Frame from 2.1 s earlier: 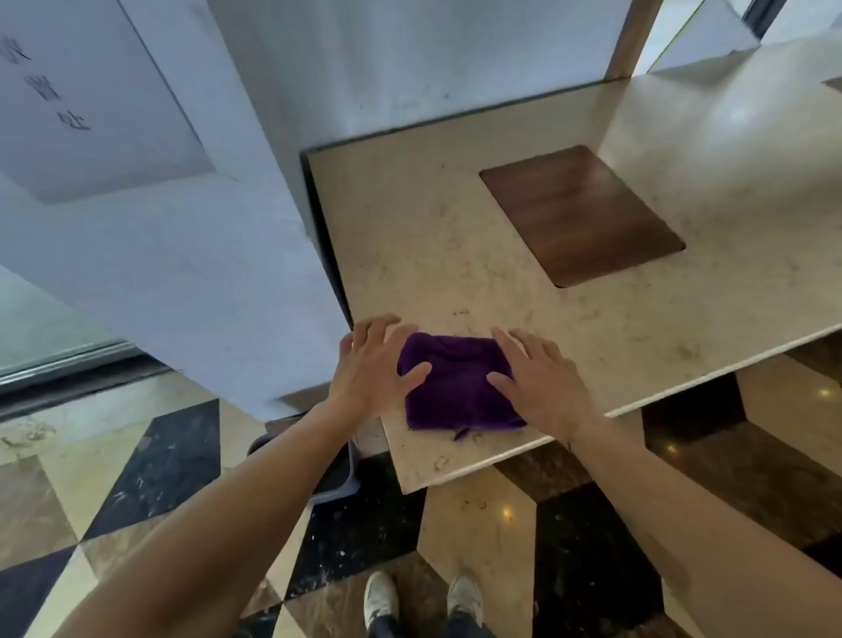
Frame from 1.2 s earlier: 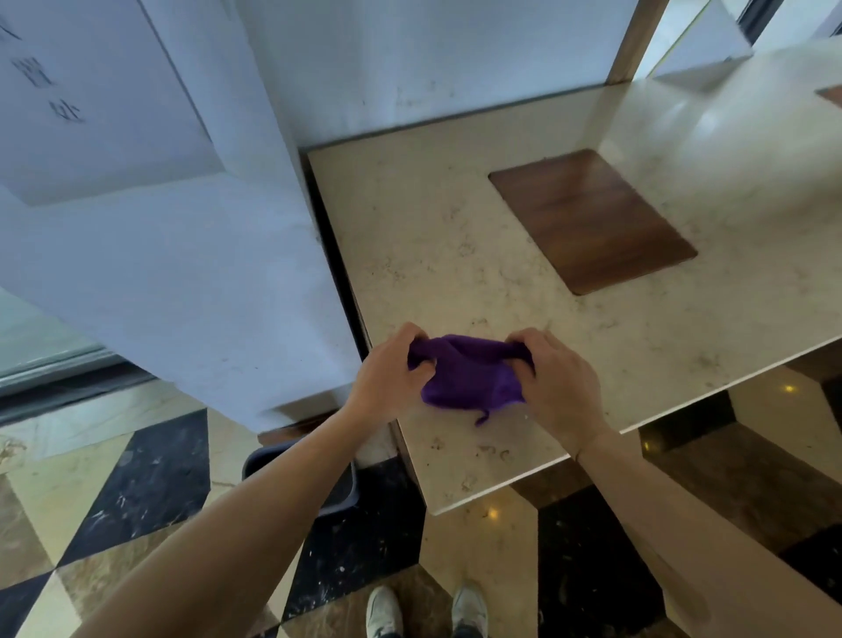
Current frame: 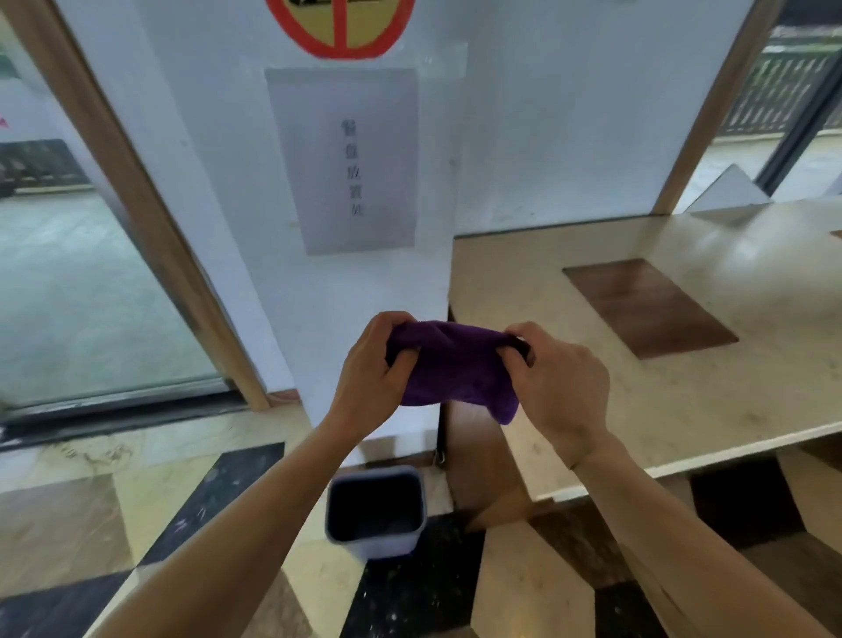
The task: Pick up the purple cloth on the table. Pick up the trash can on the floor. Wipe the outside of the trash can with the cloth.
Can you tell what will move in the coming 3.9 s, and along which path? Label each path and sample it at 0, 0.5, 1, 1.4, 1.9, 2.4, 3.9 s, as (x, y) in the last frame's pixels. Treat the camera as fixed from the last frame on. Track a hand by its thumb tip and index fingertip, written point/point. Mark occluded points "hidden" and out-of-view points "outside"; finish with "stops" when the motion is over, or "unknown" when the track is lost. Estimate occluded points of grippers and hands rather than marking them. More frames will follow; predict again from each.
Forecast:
purple cloth: (458, 366) (375, 461) (348, 499) (415, 557) (400, 583) (401, 598) (382, 588)
gray plastic trash can: (376, 513) (376, 513) (376, 513) (376, 513) (374, 521) (367, 541) (370, 564)
left hand: (405, 355)/(413, 330) (335, 462)/(347, 441) (330, 491)/(337, 475) (403, 579)/(416, 562) (353, 543)/(356, 529) (351, 535)/(342, 541) (339, 557)/(330, 573)
right hand: (508, 343)/(506, 334) (405, 456)/(419, 425) (377, 490)/(381, 478) (429, 554)/(431, 552) (409, 569)/(423, 564) (395, 589)/(416, 580) (367, 585)/(369, 574)

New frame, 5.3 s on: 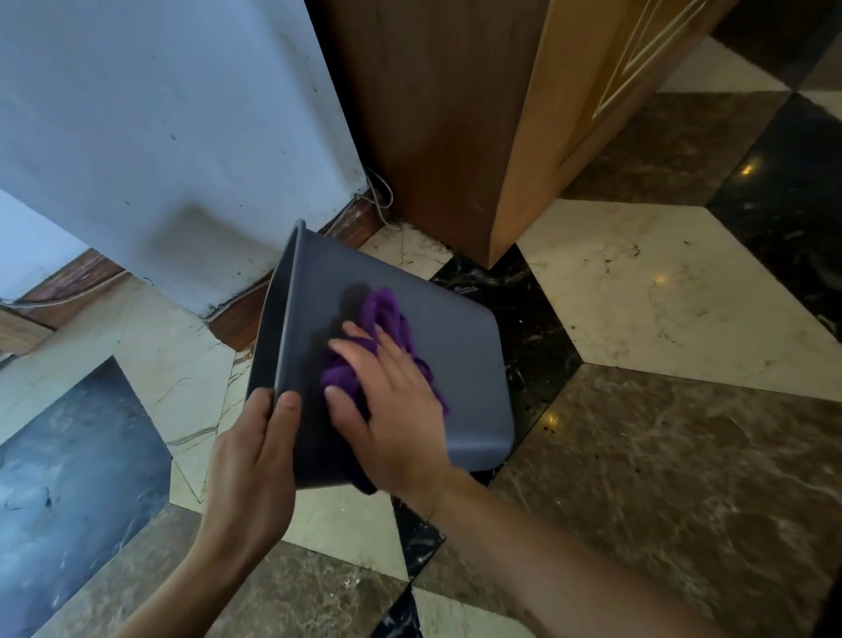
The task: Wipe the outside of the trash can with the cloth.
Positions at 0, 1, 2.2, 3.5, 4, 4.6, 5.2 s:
purple cloth: (382, 368) (493, 376) (336, 322) (466, 342) (482, 376) (471, 434) (458, 448)
gray plastic trash can: (382, 366) (355, 361) (392, 359) (360, 362) (326, 401) (337, 382) (338, 396)
left hand: (295, 388)/(292, 435) (297, 194)/(296, 226) (249, 367)/(271, 411) (232, 393)/(257, 432) (196, 274)/(220, 305) (241, 362)/(247, 405) (256, 378)/(286, 367)
right hand: (335, 380)/(338, 342) (507, 324)/(503, 317) (290, 334)/(293, 267) (451, 304)/(450, 288) (465, 352)/(467, 328) (474, 374)/(470, 362) (460, 398)/(461, 378)

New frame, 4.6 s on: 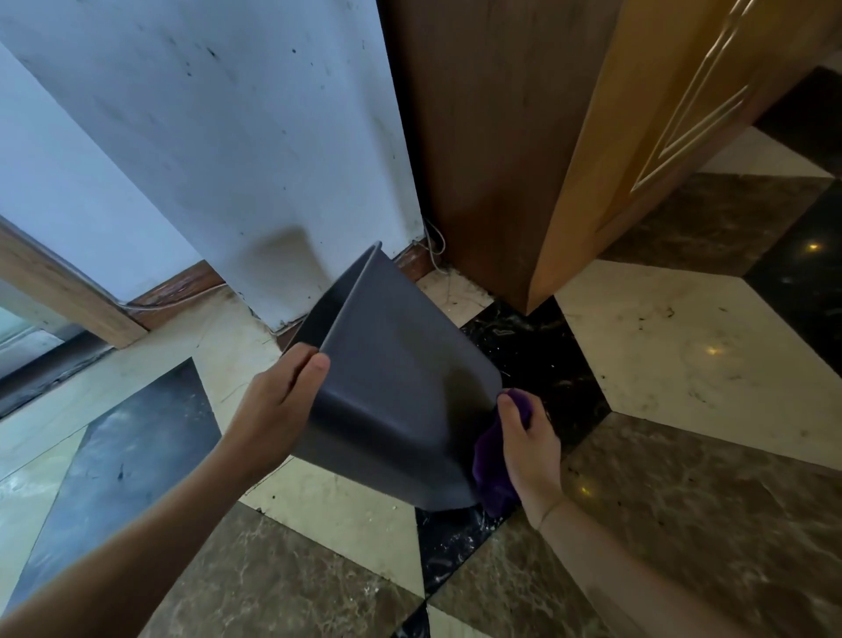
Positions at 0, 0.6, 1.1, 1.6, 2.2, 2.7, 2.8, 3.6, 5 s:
purple cloth: (497, 453) (485, 462) (372, 359) (463, 390) (364, 391) (440, 383) (467, 394) (497, 416) (399, 330)
gray plastic trash can: (388, 388) (389, 401) (410, 393) (383, 383) (405, 394) (378, 394) (379, 391) (378, 382) (433, 363)
left hand: (326, 356)/(325, 389) (333, 370)/(355, 366) (325, 372)/(352, 358) (301, 367)/(337, 352) (320, 381)/(349, 363) (289, 380)/(331, 369) (292, 378)/(325, 368) (335, 245)/(338, 276) (332, 362)/(330, 424)
right hand: (504, 398)/(502, 389) (490, 417)/(492, 400) (328, 367)/(347, 311) (455, 371)/(465, 348) (313, 404)/(326, 358) (427, 364)/(440, 341) (459, 364)/(471, 349) (513, 372)/(515, 373) (360, 334)/(368, 283)

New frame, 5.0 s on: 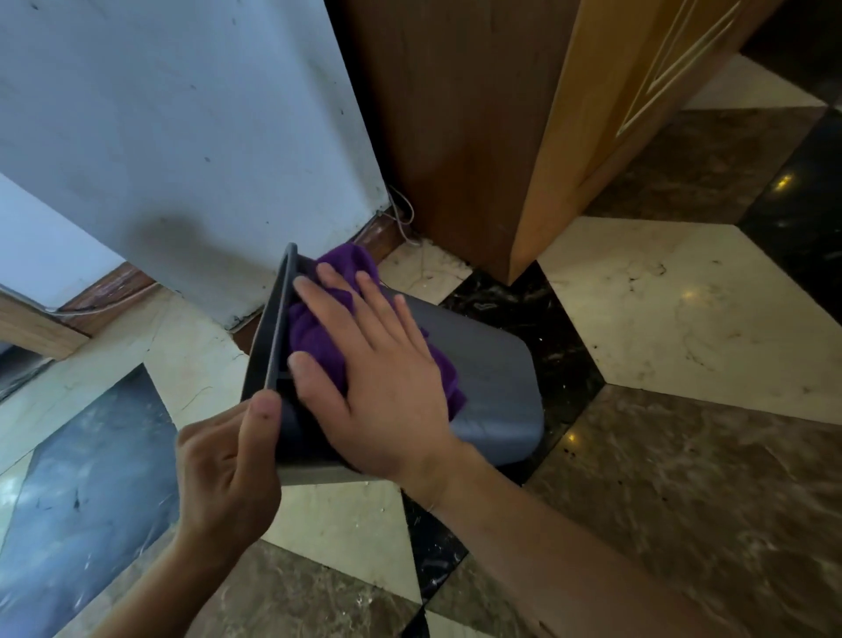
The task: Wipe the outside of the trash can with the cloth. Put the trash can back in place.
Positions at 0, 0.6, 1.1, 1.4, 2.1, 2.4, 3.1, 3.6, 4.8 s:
purple cloth: (355, 335) (509, 357) (474, 368) (364, 329) (491, 358) (474, 376) (459, 488) (461, 365) (490, 311)
gray plastic trash can: (401, 375) (385, 376) (382, 370) (411, 374) (369, 373) (352, 373) (324, 429) (354, 441) (370, 300)
left hand: (268, 391)/(275, 469) (247, 379)/(239, 445) (273, 382)/(271, 463) (285, 390)/(306, 459) (220, 345)/(244, 298) (305, 205)/(300, 239) (214, 314)/(185, 355) (237, 367)/(230, 379) (268, 387)/(273, 366)
right hand: (305, 349)/(310, 279) (501, 320)/(495, 315) (430, 369)/(427, 335) (299, 348)/(311, 273) (481, 316)/(479, 307) (461, 345)/(465, 325) (449, 446)/(442, 426) (428, 275)/(435, 294) (453, 252)/(469, 246)

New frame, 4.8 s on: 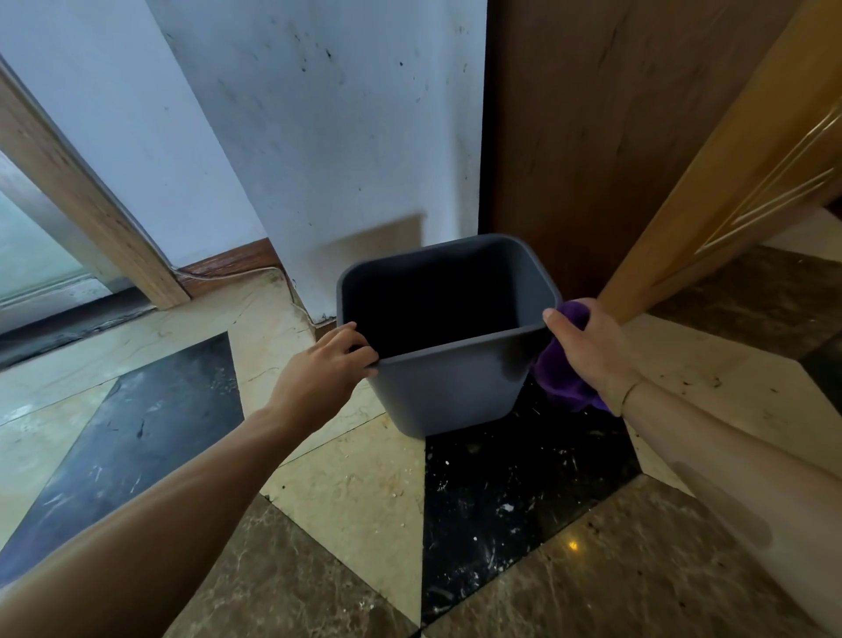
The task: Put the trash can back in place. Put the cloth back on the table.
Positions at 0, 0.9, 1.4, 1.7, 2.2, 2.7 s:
purple cloth: (563, 366) hidden hidden hidden hidden outside
gray plastic trash can: (447, 332) (453, 353) stops

